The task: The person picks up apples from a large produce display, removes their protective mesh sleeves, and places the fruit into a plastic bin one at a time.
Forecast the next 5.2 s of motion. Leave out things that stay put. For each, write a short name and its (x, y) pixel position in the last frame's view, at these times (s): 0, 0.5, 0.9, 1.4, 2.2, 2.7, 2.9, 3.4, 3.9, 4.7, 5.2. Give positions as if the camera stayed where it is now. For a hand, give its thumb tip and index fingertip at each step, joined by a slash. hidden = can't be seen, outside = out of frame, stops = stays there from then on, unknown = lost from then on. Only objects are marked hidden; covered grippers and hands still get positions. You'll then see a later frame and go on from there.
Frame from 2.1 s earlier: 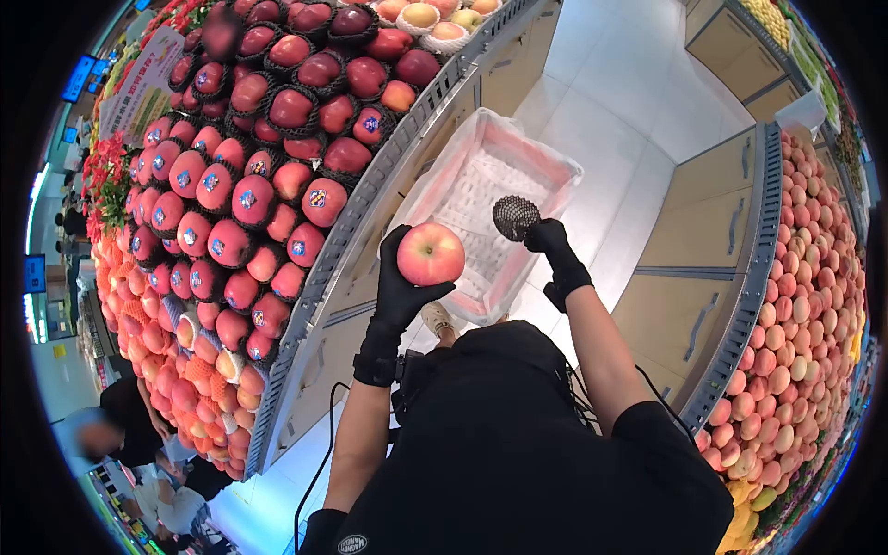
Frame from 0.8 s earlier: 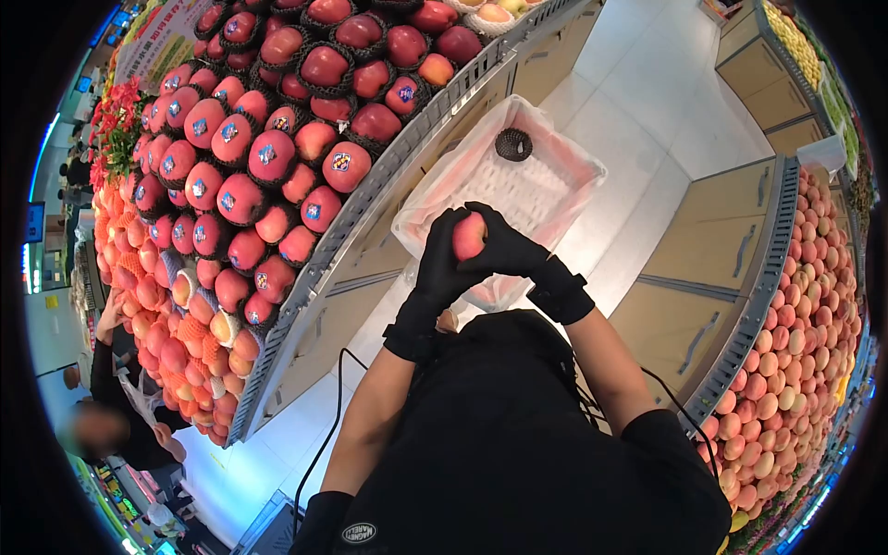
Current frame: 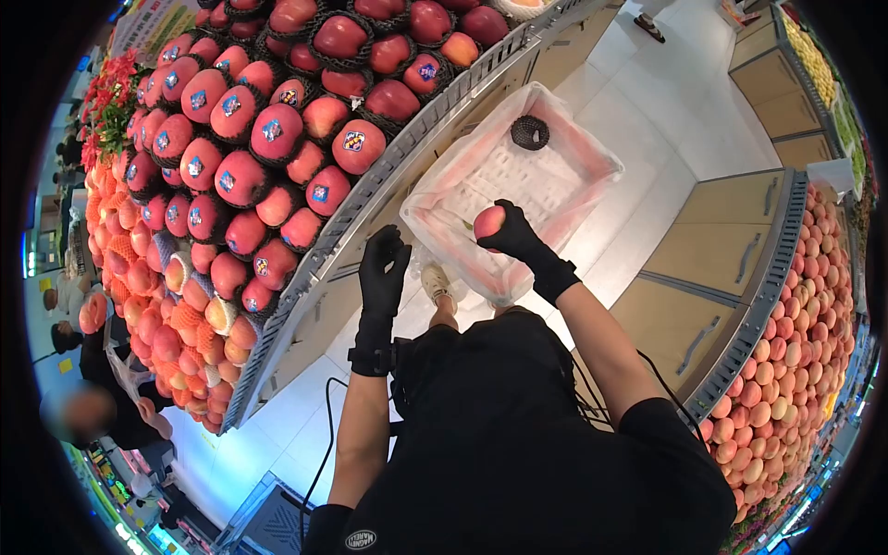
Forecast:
red-yellow apple: (491, 225) (459, 217) (442, 209) (442, 216) stops
left hand: (408, 250)/(394, 230) (378, 283)/(368, 266) (364, 288)/(354, 269) (355, 280)/(347, 261) (294, 254)/(325, 261) (315, 262)/(319, 256) (310, 273)/(322, 273) (326, 317)/(338, 308) (341, 330)/(351, 322) (251, 285)/(253, 275) (204, 277)/(189, 266)
right hand: (480, 243)/(497, 203) (444, 228)/(470, 205) (426, 219)/(453, 199) (440, 213)/(465, 197) (492, 234)/(493, 233) (493, 234)/(500, 251) (503, 235)/(507, 242) (509, 235)/(518, 251) (515, 243)/(511, 254) (445, 232)/(439, 224) (328, 218)/(329, 202)

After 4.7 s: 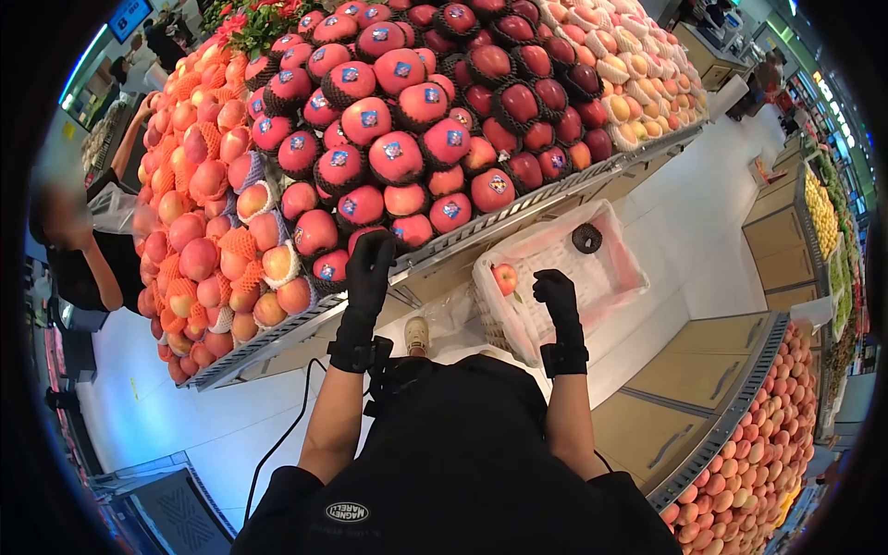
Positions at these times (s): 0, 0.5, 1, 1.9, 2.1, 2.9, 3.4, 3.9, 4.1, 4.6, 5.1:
red apple with blue sticker: (382, 39) (382, 39) (382, 39) (382, 39) (378, 39) (381, 26) (380, 36) (389, 135) (387, 149) (399, 174) (411, 193)
black mesh sleeve: (372, 49) (372, 49) (372, 49) (372, 49) (368, 50) (369, 36) (366, 43) (374, 141) (368, 153) (378, 175) (400, 177)
left hand: (389, 245)/(390, 238) (333, 212)/(319, 194) (314, 193)/(306, 178) (305, 186)/(299, 175) (305, 186)/(298, 175) (291, 188)/(283, 178) (310, 160)/(303, 146) (370, 163)/(346, 116) (373, 169)/(353, 127) (369, 195)/(364, 160) (374, 201)/(367, 172)
right hand: (540, 282)/(535, 275) (469, 230)/(470, 218) (426, 159)/(438, 137) (370, 48)/(374, 12) (368, 50)/(369, 16) (372, 35)/(373, 4) (360, 54)/(371, 6) (369, 151)/(383, 92) (392, 144)/(409, 106) (409, 168)/(418, 154) (420, 183)/(426, 171)

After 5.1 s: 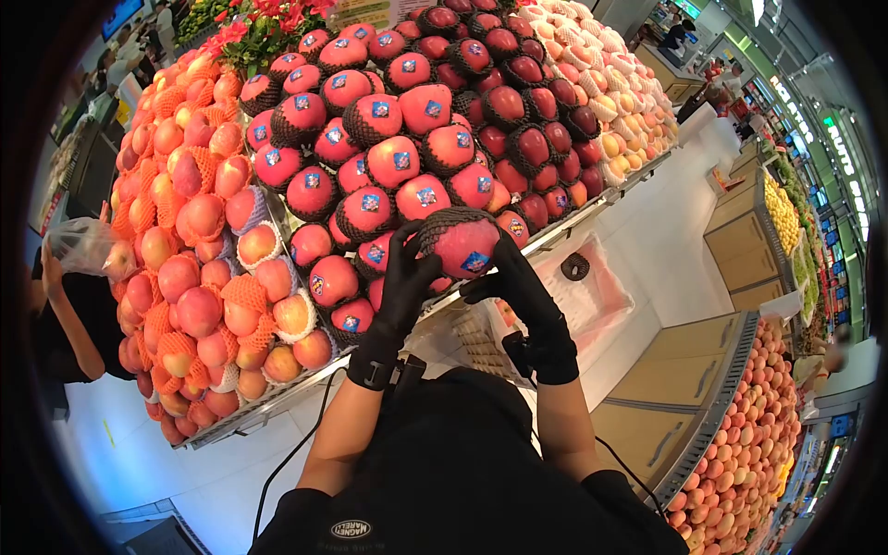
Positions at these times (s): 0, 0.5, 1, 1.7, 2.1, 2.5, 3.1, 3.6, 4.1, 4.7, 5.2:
red apple with blue sticker: (463, 246) (531, 264) (531, 276) (522, 291) (507, 298) (506, 275) (506, 249) (508, 253) (492, 243) (509, 247) (552, 256)
black mesh sleeve: (447, 228) (524, 254) (529, 255) (524, 254) (505, 261) (483, 249) (462, 242) (472, 248) (454, 251) (458, 252) (453, 264)
left hand: (438, 258)/(422, 224) (516, 294)/(496, 244) (499, 280)/(491, 258) (480, 272)/(485, 263) (467, 267)/(478, 257) (480, 265)/(490, 251) (486, 267)/(483, 238) (475, 252)/(478, 230) (455, 248)/(460, 228) (446, 251)/(455, 237) (434, 257)/(444, 244)
right hand: (497, 243)/(483, 226) (554, 263)/(540, 237) (556, 272)/(538, 244) (548, 295)/(536, 252) (530, 302)/(524, 250) (539, 263)/(536, 230) (540, 263)/(539, 238) (520, 271)/(536, 234) (512, 273)/(528, 231) (507, 262)/(532, 223) (519, 286)/(556, 238)

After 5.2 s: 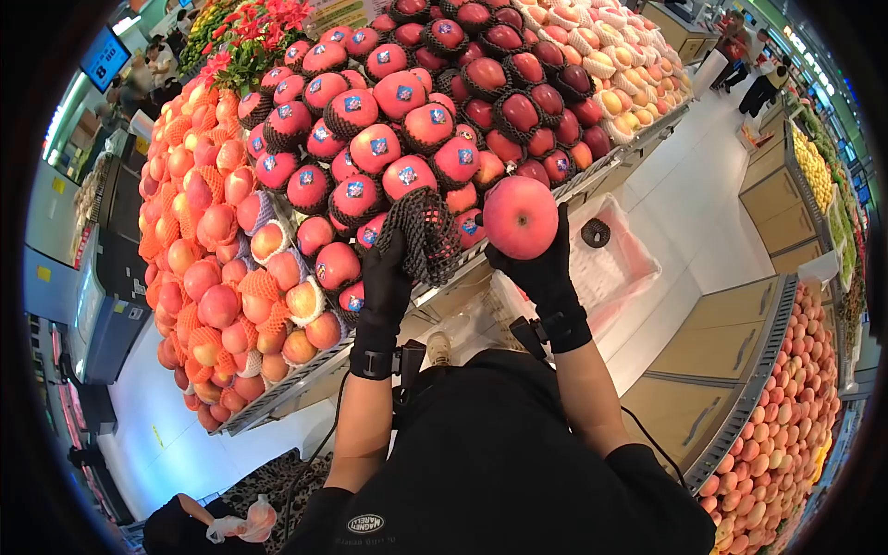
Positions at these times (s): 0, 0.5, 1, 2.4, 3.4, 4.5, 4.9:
red apple with blue sticker: (520, 216) (499, 217) (479, 217) (502, 236) (571, 267) (560, 289) (557, 299)
black mesh sleeve: (422, 236) (437, 233) (451, 259) (426, 239) (430, 257) (447, 285) (456, 282)
left hand: (397, 231)/(410, 218) (423, 233)/(431, 223) (432, 229)/(454, 219) (406, 228)/(422, 224) (415, 243)/(422, 240) (442, 285)/(443, 269) (447, 284)/(452, 262)
right hand: (487, 251)/(523, 197) (490, 240)/(519, 185) (483, 251)/(501, 193) (514, 279)/(540, 245) (549, 296)/(565, 277) (529, 311)/(543, 299) (537, 303)/(542, 306)

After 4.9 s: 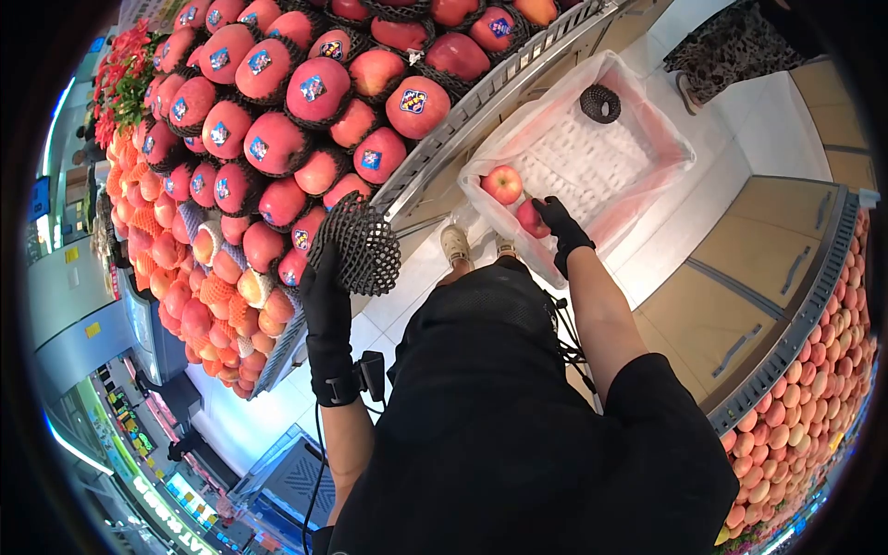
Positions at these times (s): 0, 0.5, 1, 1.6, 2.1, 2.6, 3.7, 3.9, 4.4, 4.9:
black mesh sleeve: (359, 247) (360, 252) (364, 245) (373, 239) (406, 257) (442, 222) (620, 132) stops
left hand: (338, 262)/(336, 235) (342, 263)/(338, 244) (341, 266)/(343, 236) (345, 246)/(348, 228) (390, 244)/(389, 230) (388, 259)/(388, 247) (357, 233)/(369, 227) (351, 230)/(367, 224) (321, 249)/(348, 245) (307, 274)/(334, 266)
right hand: (530, 202)/(541, 203) (516, 218)/(538, 198) (527, 190)/(542, 194) (514, 152)/(516, 164) (409, 222)/(400, 207) (446, 195)/(442, 188) (646, 132)/(660, 143) (628, 137)/(632, 138) (562, 125)/(572, 136) (530, 141)/(531, 139)

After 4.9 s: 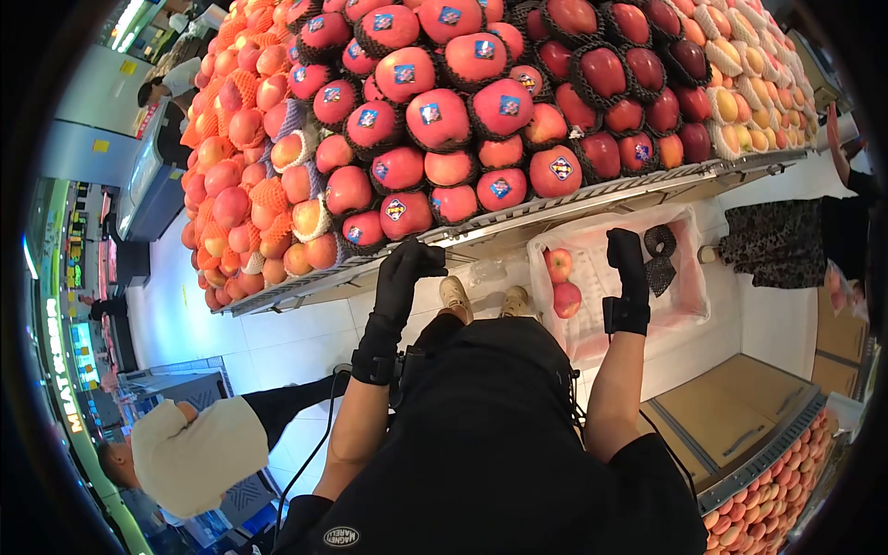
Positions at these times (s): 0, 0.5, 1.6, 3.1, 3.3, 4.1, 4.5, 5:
left hand: (411, 245)/(432, 252) (369, 236)/(388, 237) (316, 195)/(313, 175) (339, 146)/(321, 123) (334, 140)/(314, 119) (310, 90)/(288, 73) (313, 68)/(283, 52) (330, 52)/(307, 17)
right hand: (606, 245)/(607, 244) (572, 206)/(575, 224) (457, 158)/(464, 164) (443, 121)/(443, 108) (430, 125)/(436, 108) (412, 123)/(416, 112) (412, 120)/(420, 102) (417, 124)/(421, 106)

